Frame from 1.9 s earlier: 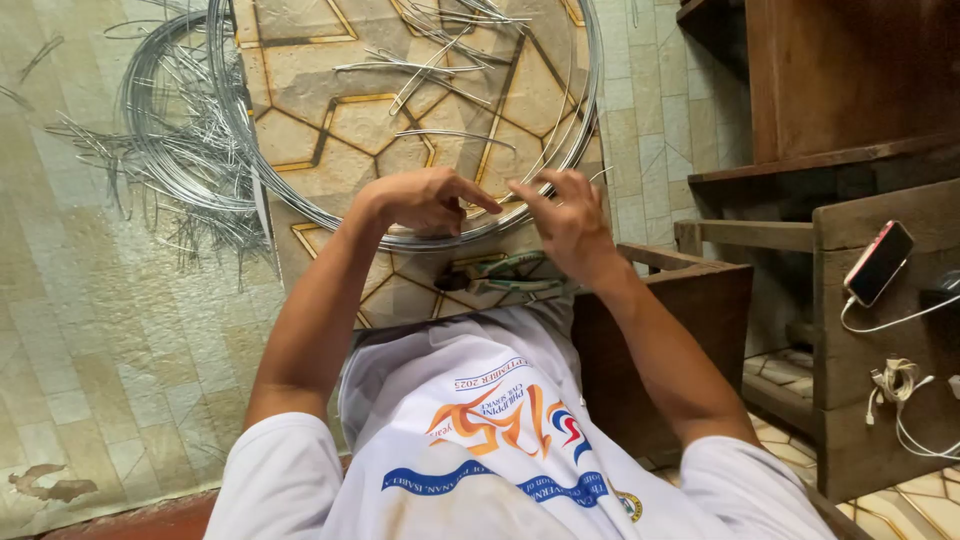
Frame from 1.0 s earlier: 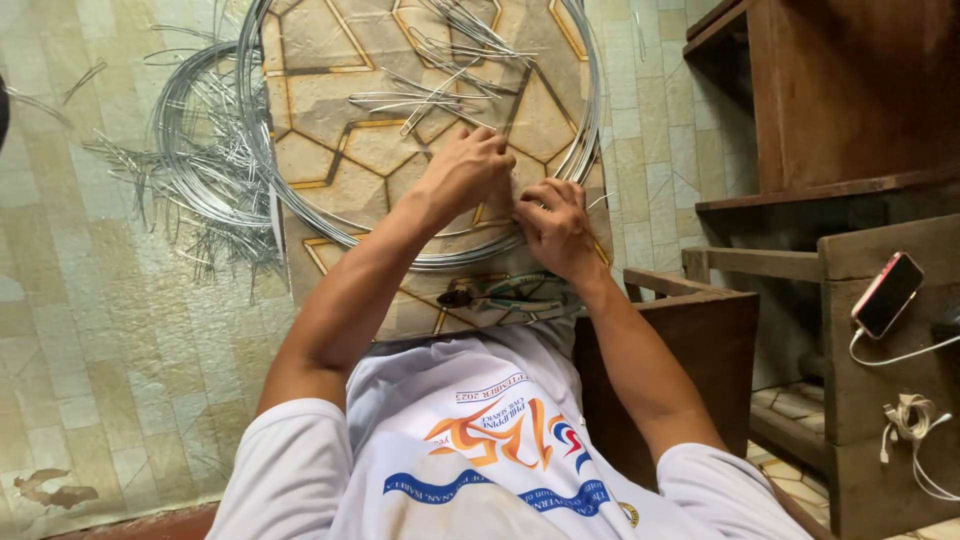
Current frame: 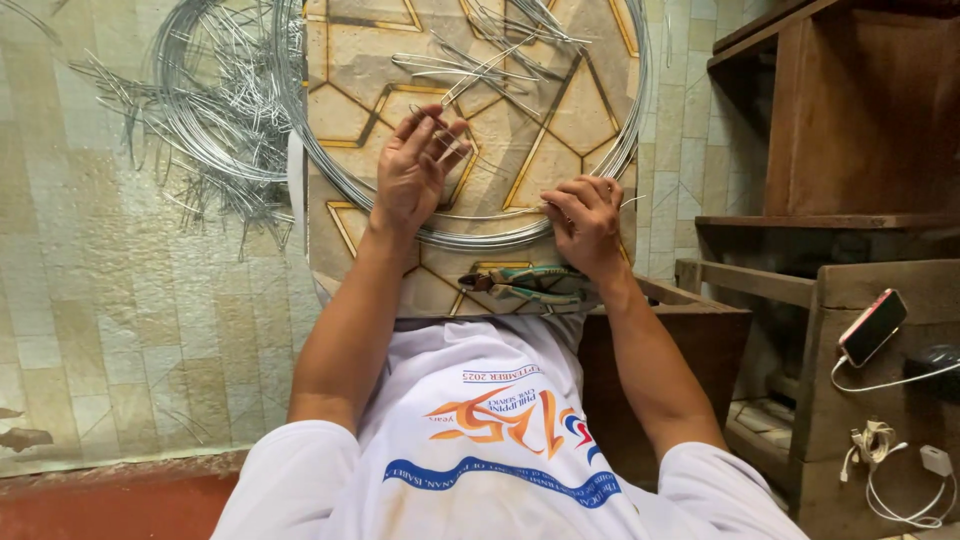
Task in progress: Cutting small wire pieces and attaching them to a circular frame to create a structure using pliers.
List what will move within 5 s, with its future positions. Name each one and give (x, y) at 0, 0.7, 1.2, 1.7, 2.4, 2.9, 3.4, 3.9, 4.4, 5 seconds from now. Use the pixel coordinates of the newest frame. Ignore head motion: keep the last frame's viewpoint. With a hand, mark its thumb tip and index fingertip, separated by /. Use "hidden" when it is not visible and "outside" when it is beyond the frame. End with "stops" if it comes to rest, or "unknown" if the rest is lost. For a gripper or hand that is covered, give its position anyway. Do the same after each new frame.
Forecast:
large silver wire coil: (461, 72) (468, 64) (459, 62) (467, 63) (474, 42) (468, 53) (460, 54) (457, 42) stops
small bunch of short wire pieces: (442, 132) (469, 152) (436, 166) (449, 138) (342, 82) (299, 82) (419, 127) stops
left hand: (429, 122)/(436, 107) (445, 159)/(473, 138) (432, 147)/(447, 149) (441, 140)/(456, 147) (329, 33)/(342, 48) (272, 33)/(293, 45) (389, 99)/(415, 99) (413, 120)/(422, 101) (414, 121)/(426, 104) (420, 122)/(433, 108)
right hand: (543, 204)/(541, 196) (496, 166)/(498, 164) (585, 219)/(583, 158) (576, 216)/(593, 204) (453, 224)/(474, 216) (412, 223)/(417, 202) (532, 185)/(520, 175) (521, 188)/(518, 182) stops

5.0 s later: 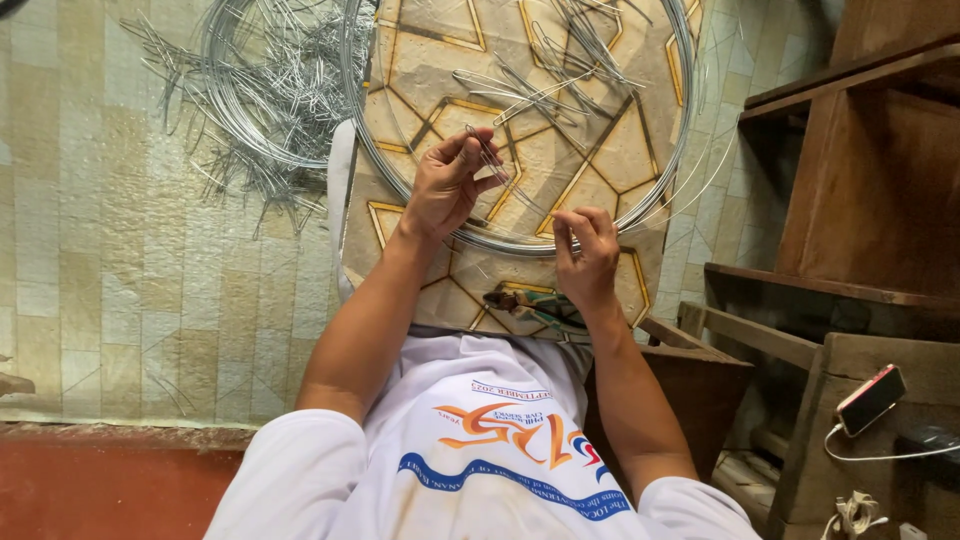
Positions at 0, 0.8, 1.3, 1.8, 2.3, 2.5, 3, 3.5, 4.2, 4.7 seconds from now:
small bunch of short wire pieces: (485, 153) (488, 158) (487, 158) (489, 161) (486, 150) (490, 150) (486, 148) (493, 152) (513, 181) (526, 176)
left hand: (474, 143)/(488, 131) (475, 143)/(487, 137) (475, 143)/(485, 142) (474, 145)/(485, 145) (470, 140)/(493, 132) (527, 197)/(530, 175) (533, 198)/(532, 184) (534, 199)/(536, 189) (534, 211)/(543, 206) (501, 166)/(509, 128)
right hand: (557, 221)/(554, 214) (555, 219)/(555, 213) (544, 225)/(550, 206) (544, 215)/(538, 209) (546, 205)/(549, 210) (543, 197)/(546, 200) (548, 207)/(549, 204) (554, 210)/(551, 205) stops

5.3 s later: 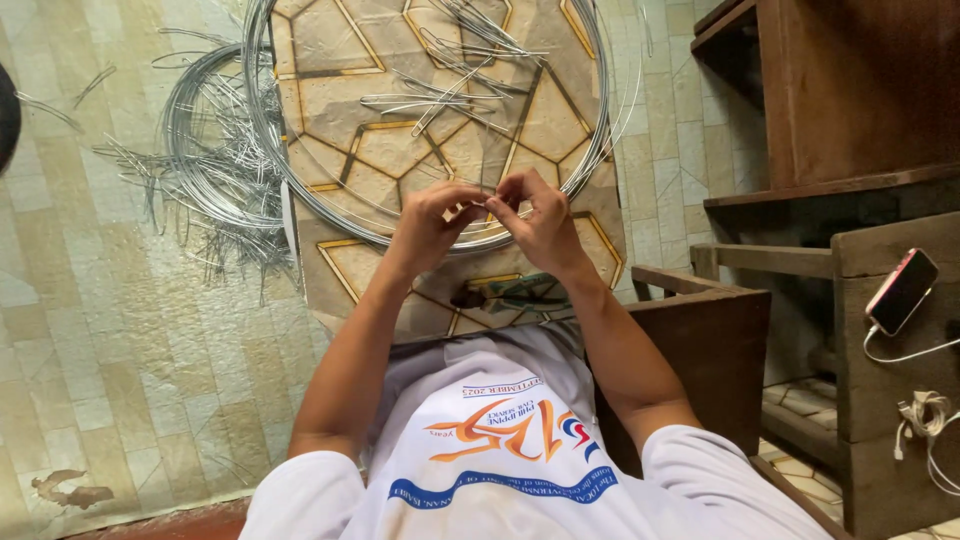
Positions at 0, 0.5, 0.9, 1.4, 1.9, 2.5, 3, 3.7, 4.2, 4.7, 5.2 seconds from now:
left hand: (489, 212)/(492, 201) (485, 204)/(483, 197) (484, 219)/(481, 195) (491, 223)/(483, 205) (490, 221)/(483, 207) (577, 163)/(555, 139) (580, 165)/(560, 154) (577, 167)/(562, 168) (572, 165)/(561, 178) (573, 178)/(568, 176) (570, 167)/(568, 165)
right hand: (488, 201)/(496, 193) (488, 217)/(533, 200) (468, 206)/(547, 193) (477, 207)/(518, 197) (492, 204)/(510, 201) (502, 205)/(505, 211) (501, 200)/(502, 206) (496, 209)/(495, 216) (547, 219)/(550, 221) (560, 251)/(565, 246) (512, 244)/(522, 238)

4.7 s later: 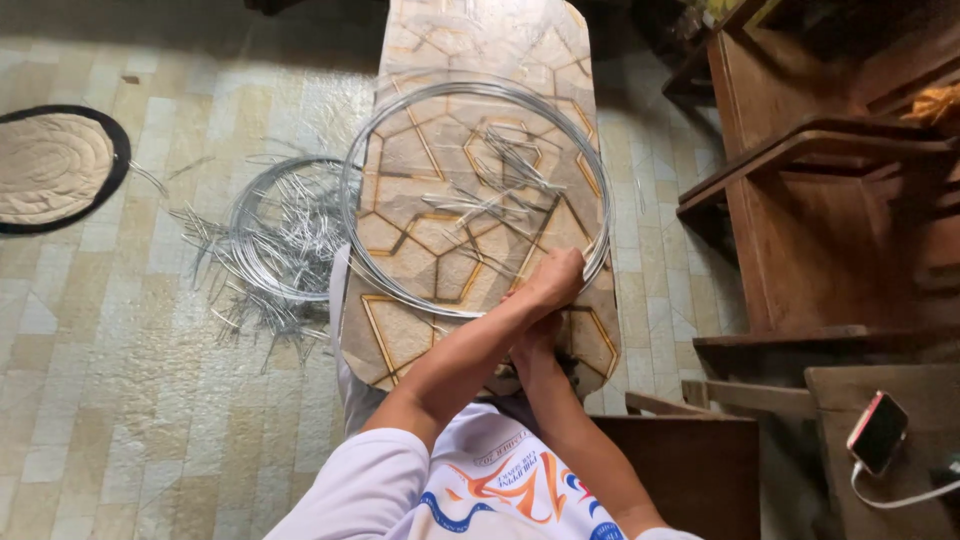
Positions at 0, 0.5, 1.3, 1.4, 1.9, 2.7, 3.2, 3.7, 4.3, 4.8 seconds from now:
left hand: (580, 274)/(576, 273) (578, 267)/(576, 266) (562, 257)/(556, 256) (552, 271)/(548, 268) (557, 306)/(551, 302) (451, 320)/(453, 300) (455, 307)/(452, 309) (474, 296)/(472, 292) (476, 313)/(475, 302) (446, 296)/(433, 300)
right hand: (565, 335)/(569, 331) (524, 323)/(533, 319) (528, 302)/(531, 303) (591, 275)/(588, 273) (600, 212)/(607, 218) (579, 316)/(586, 331) (528, 307)/(524, 292) (526, 317)/(530, 305) (489, 310)/(486, 308) (491, 304)/(485, 294)

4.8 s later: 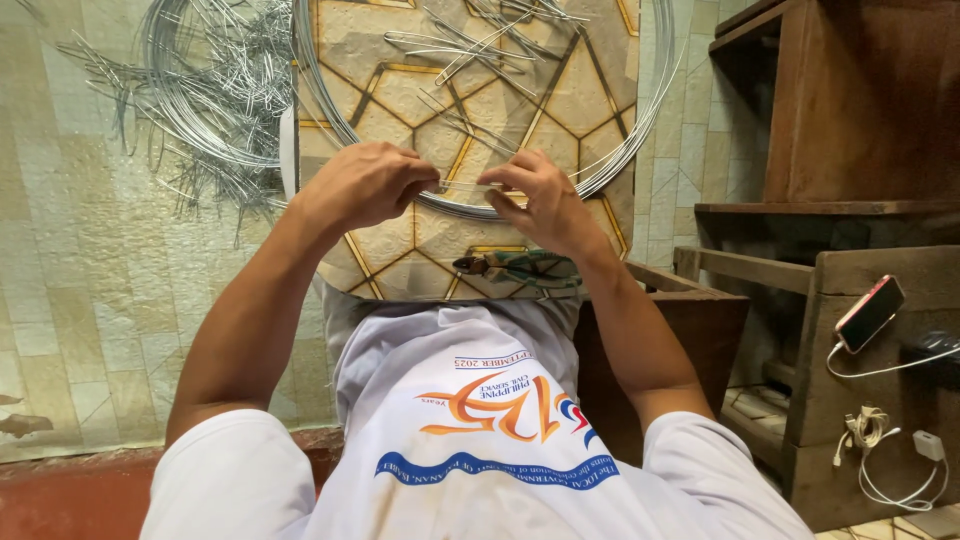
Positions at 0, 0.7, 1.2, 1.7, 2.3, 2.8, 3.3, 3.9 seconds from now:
green-handled cutting pliers: (514, 267) (514, 267) (514, 267) (514, 267) (514, 267) (514, 267) (516, 268) (548, 260)
left hand: (429, 187)/(413, 193) (438, 193)/(428, 195) (454, 196)/(445, 195) (472, 193)/(465, 190) (447, 200)/(443, 194) (441, 203)/(437, 191) (471, 198)/(464, 191) (469, 187)/(465, 186)
right hand: (487, 197)/(479, 185) (481, 196)/(500, 199) (480, 193)/(499, 197) (503, 207)/(512, 175) (549, 216)/(564, 209) (515, 268)/(538, 231) (525, 287)/(538, 272) (555, 262)/(549, 278)

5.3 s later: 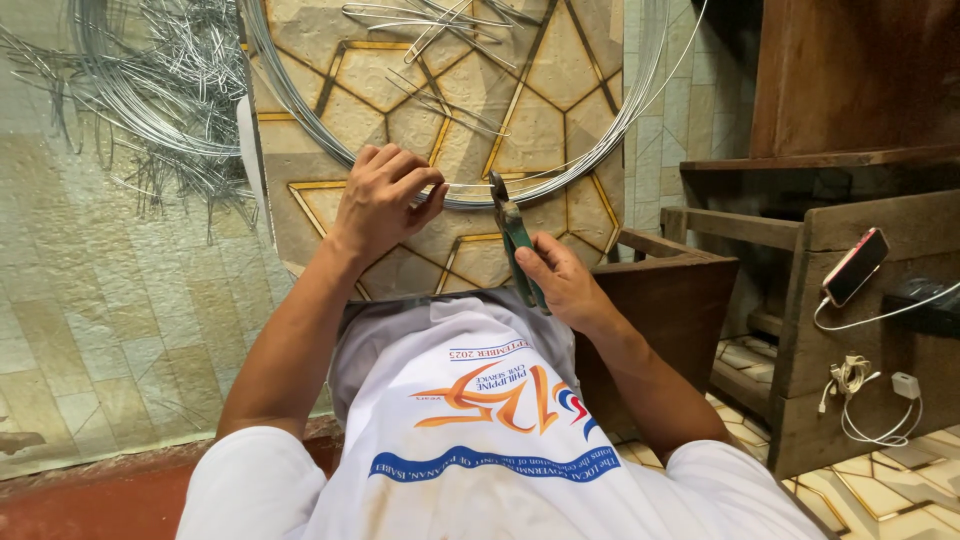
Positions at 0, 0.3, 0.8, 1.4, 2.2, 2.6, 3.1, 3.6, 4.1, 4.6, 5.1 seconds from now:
large silver wire coil: (451, 33) (451, 33) (451, 32) (464, 58) stops
green-handled cutting pliers: (516, 240) (516, 240) (517, 241) (535, 263) (552, 277) (554, 278) (554, 279) (543, 280) stops
left hand: (443, 181)/(440, 181) (442, 182)/(439, 183) (445, 182)/(441, 182) (458, 213)/(458, 211) (489, 250)/(489, 245) (491, 250)/(491, 244) (493, 250)/(491, 244) (496, 255)/(488, 251) (514, 246)/(518, 245) stops
right hand: (520, 253)/(517, 265) (517, 254)/(513, 267) (512, 267)/(509, 249) (537, 273)/(527, 259) (530, 322)/(545, 305) (529, 322)/(554, 311) (527, 317)/(550, 308) (519, 314)/(539, 316) (523, 304)/(544, 315) (522, 297)/(548, 316) (521, 296)/(553, 316)

